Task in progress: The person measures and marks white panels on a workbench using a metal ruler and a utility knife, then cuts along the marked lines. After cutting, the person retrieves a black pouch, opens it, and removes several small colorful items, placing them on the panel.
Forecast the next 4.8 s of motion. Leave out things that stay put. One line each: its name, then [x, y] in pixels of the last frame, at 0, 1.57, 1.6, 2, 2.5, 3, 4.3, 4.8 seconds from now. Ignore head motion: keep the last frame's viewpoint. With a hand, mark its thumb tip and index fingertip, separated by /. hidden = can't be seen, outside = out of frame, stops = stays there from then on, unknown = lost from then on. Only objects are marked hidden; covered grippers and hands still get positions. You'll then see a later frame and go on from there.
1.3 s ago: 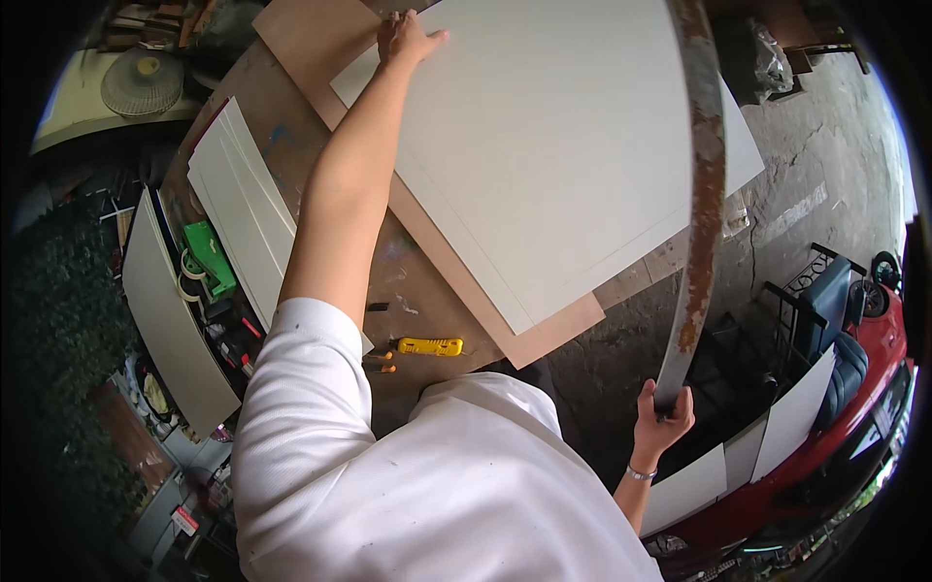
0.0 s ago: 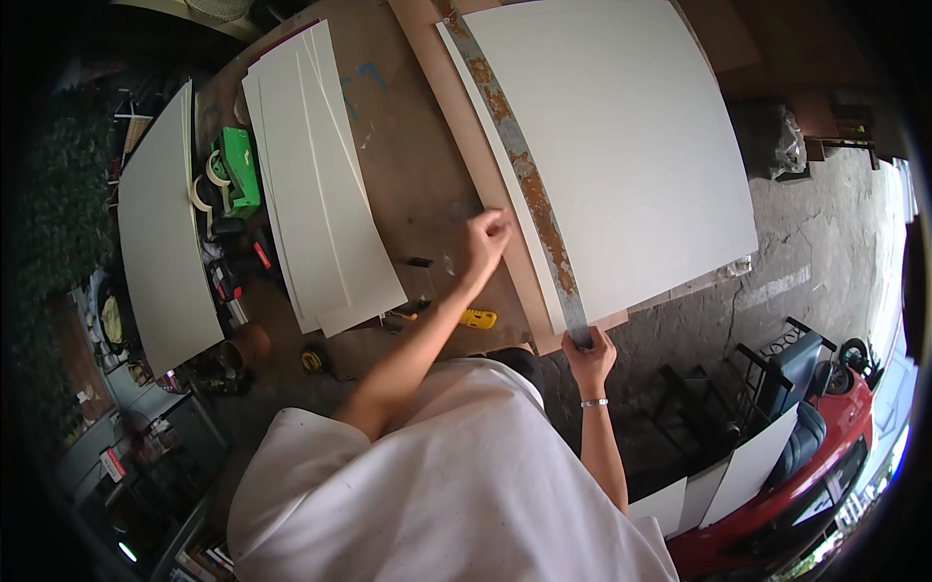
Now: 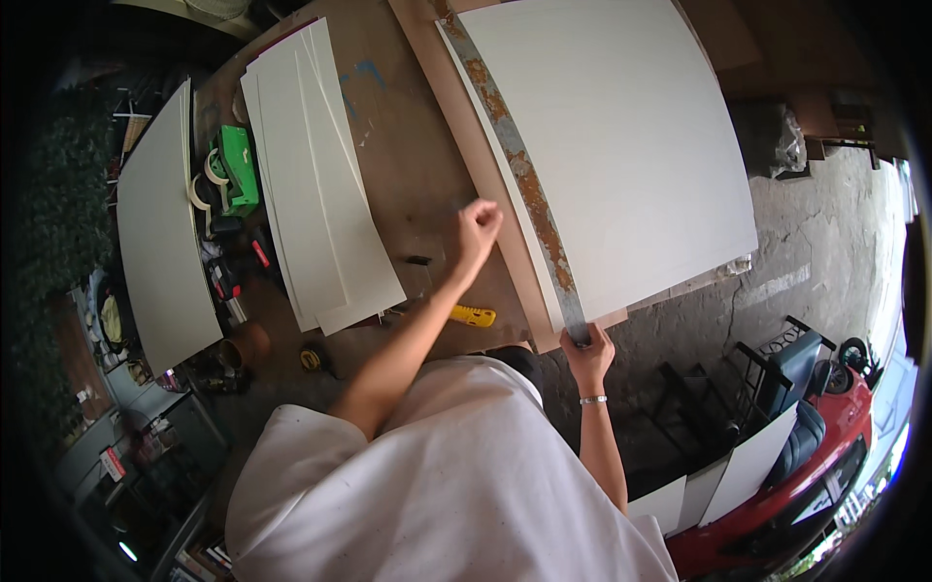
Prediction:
long rusty metal ruler: [524, 172] [515, 174] [515, 173] [517, 174] [523, 194] [510, 168] [514, 167] [585, 114]
large white panel: [612, 153] [612, 153] [612, 153] [612, 153] [612, 153] [612, 153] [612, 153] [613, 128]
thin black pen: hidden [551, 326] [550, 326] [550, 320] [639, 292] [501, 32] [597, 360] hidden
left hand: [506, 212]/[499, 202] [482, 108]/[483, 109] [481, 107]/[482, 109] [481, 104]/[482, 105] [503, 148]/[488, 112] [508, 171]/[484, 112] [509, 195]/[492, 179] [542, 191]/[507, 200]
right hand: [565, 328]/[581, 333] [550, 331]/[571, 310] [550, 331]/[571, 310] [550, 325]/[570, 305] [645, 269]/[627, 270] [484, 29]/[486, 24] [565, 345]/[583, 335] [655, 328]/[668, 326]

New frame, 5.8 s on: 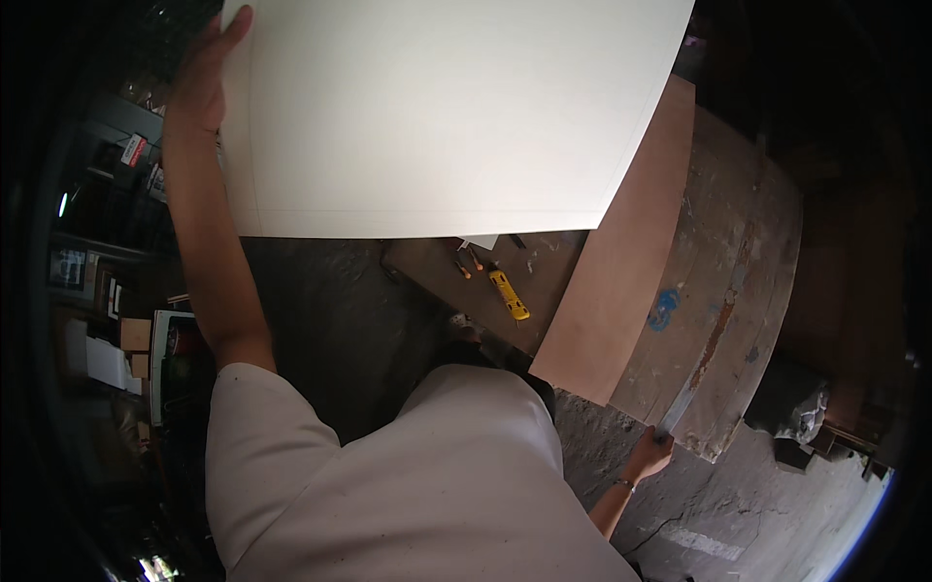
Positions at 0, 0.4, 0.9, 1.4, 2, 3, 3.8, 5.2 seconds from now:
long rusty metal ruler: [731, 298] [730, 227] [707, 298] stops
large white panel: [437, 95] [326, 73] [324, 74] [367, 105] [363, 89] [378, 71] stops
thin black pen: hidden hidden hidden hidden hidden hidden [395, 487] outside
left hand: [244, 18]/[239, 19] [133, 101]/[142, 93] [229, 84]/[237, 86] [292, 106]/[287, 113] [211, 91]/[223, 104] [194, 556]/outside outside outside
right hand: [656, 424]/[664, 431] [665, 275]/[664, 281] [386, 111]/[394, 110] [392, 144]/[395, 158] [377, 159]/[387, 168] [488, 469]/[486, 473] [402, 494]/[397, 481] outside

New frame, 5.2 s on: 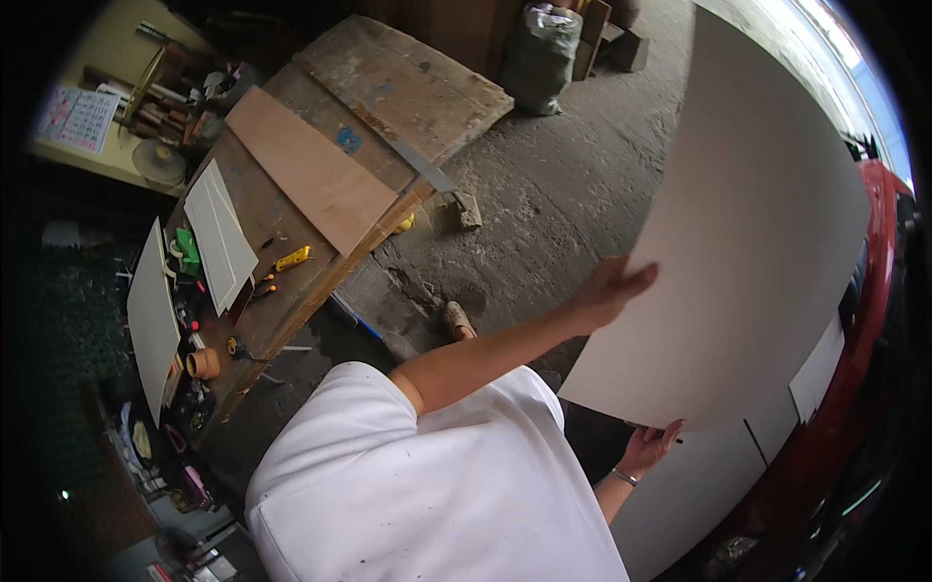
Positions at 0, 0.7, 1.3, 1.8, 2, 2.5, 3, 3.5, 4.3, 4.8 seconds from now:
long rusty metal ruler: [376, 124] [376, 124] [424, 87] [466, 60] [509, 31] [404, 63] [310, 164] [320, 185] stops
large white panel: [743, 247] [342, 100] [306, 92] [325, 133] [343, 114] [357, 118] stops
thin black pen: [663, 435] [409, 139] hidden hidden hidden hidden hidden hidden [354, 226] [357, 227]
left hand: [654, 271]/[663, 274] [283, 153]/[301, 157] [254, 159]/[258, 162] [270, 230]/[273, 228] [288, 205]/[276, 203] [323, 208]/[307, 207] [322, 218]/[312, 209] [278, 168]/[284, 157] [280, 157]/[283, 155] [277, 160]/[277, 157]
right hand: [678, 422]/[678, 413] [398, 118]/[407, 133] [422, 168]/[437, 154] [535, 131]/[546, 125] [563, 124]/[575, 122] [475, 177]/[486, 177] [373, 225]/[384, 221] [352, 231]/[361, 210] [350, 233]/[358, 215] [354, 234]/[360, 218]

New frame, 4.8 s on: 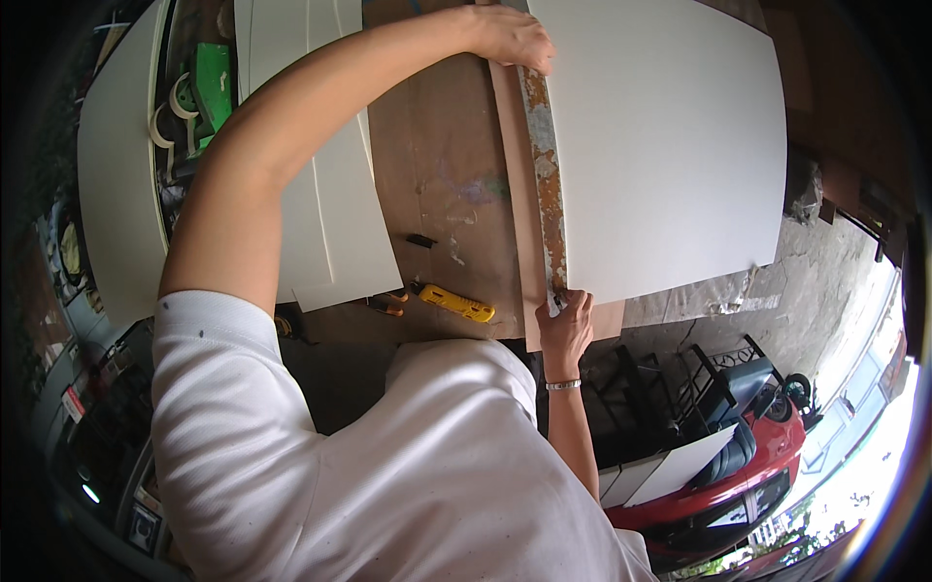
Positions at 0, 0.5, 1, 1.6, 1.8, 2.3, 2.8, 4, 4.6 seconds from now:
long rusty metal ruler: [543, 153] [544, 157] [545, 161] [546, 163] [547, 163] [546, 172] [538, 147] [510, 145] [679, 204]
large white panel: [663, 153] [663, 153] [663, 153] [663, 153] [663, 153] [663, 153] [663, 153] [663, 153] [621, 150]
thin black pen: [558, 301] [558, 300] [561, 302] [563, 304] [562, 304] [639, 278] outside [552, 335] hidden
left hand: [514, 49]/[525, 55] [532, 66]/[534, 65] [543, 64]/[543, 65] [528, 61]/[519, 59] [527, 60]/[517, 58] [545, 115]/[531, 64] [528, 139]/[523, 64] [479, 87]/[462, 67] outside
right hand: [547, 304]/[569, 295] [547, 304]/[568, 295] [548, 302]/[569, 294] [547, 305]/[570, 295] [547, 304]/[570, 295] [656, 256]/[625, 256] outside [542, 345]/[562, 335] [610, 396]/[624, 416]

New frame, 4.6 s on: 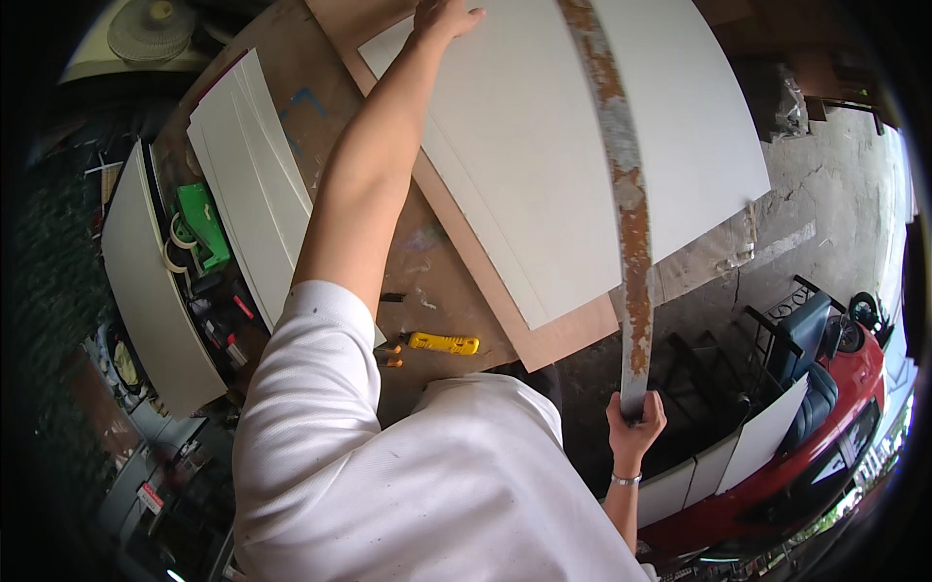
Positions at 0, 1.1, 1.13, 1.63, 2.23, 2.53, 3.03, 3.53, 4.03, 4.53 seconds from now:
long rusty metal ruler: [626, 175] [520, 159] [517, 161] [486, 177] [479, 179] [478, 183] [484, 189] [485, 190] [485, 191] [480, 177]
large white panel: [568, 145] [592, 134] [592, 135] [584, 134] stops
thin black pen: hidden hidden hidden hidden [546, 332] [544, 334] [546, 332] [546, 333] [560, 335] [477, 54]
left hand: [474, 9]/outside [490, 204]/[463, 177] [491, 208]/[464, 181] [428, 171]/[416, 159] [417, 106]/[441, 96] [417, 103]/[427, 102] [418, 100]/[421, 101] [415, 101]/[421, 102] [432, 128]/[437, 102] [480, 180]/[430, 110]
right hand: [617, 394]/[637, 411] [579, 378]/[597, 387] [577, 378]/[595, 386] [556, 351]/[575, 347] [543, 328]/[561, 305] [543, 331]/[561, 310] [542, 334]/[562, 312] [542, 332]/[559, 313] [557, 323]/[564, 310] [454, 52]/[456, 44]

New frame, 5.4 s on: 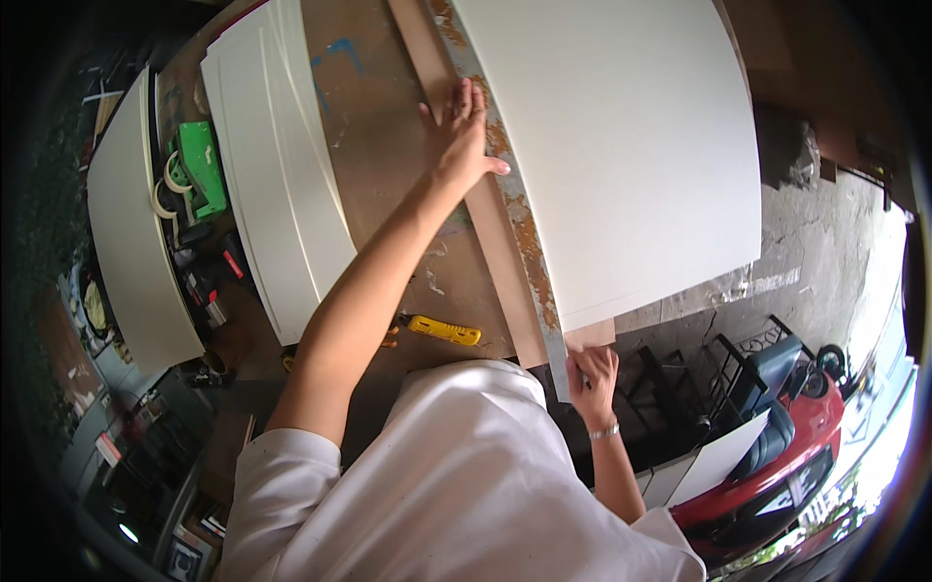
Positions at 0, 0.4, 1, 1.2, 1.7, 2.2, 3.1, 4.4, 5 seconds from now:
long rusty metal ruler: [510, 182] [490, 180] [726, 270] [750, 298] [748, 235] [538, 179] [517, 199] [522, 211] [520, 201]
large white panel: [626, 153] [626, 153] [595, 160] [598, 161] [616, 157] [638, 180] stops
thin black pen: [582, 372] [569, 374] hidden hidden hidden hidden [536, 352] [554, 362] [540, 68]
left hand: [505, 168]/[475, 87] [464, 139]/[443, 112] outside outside [414, 97]/[412, 85] [517, 253]/[505, 260] [485, 116]/[497, 120] [491, 152]/[497, 132] [516, 192]/[502, 131]
right hand: [576, 360]/[571, 349] [543, 371]/[560, 358] [630, 428]/[638, 448] [614, 441]/[616, 465] [628, 401]/[637, 422] [556, 364]/[571, 374] [537, 341]/[557, 327] [557, 346]/[568, 337] [526, 61]/[529, 53]

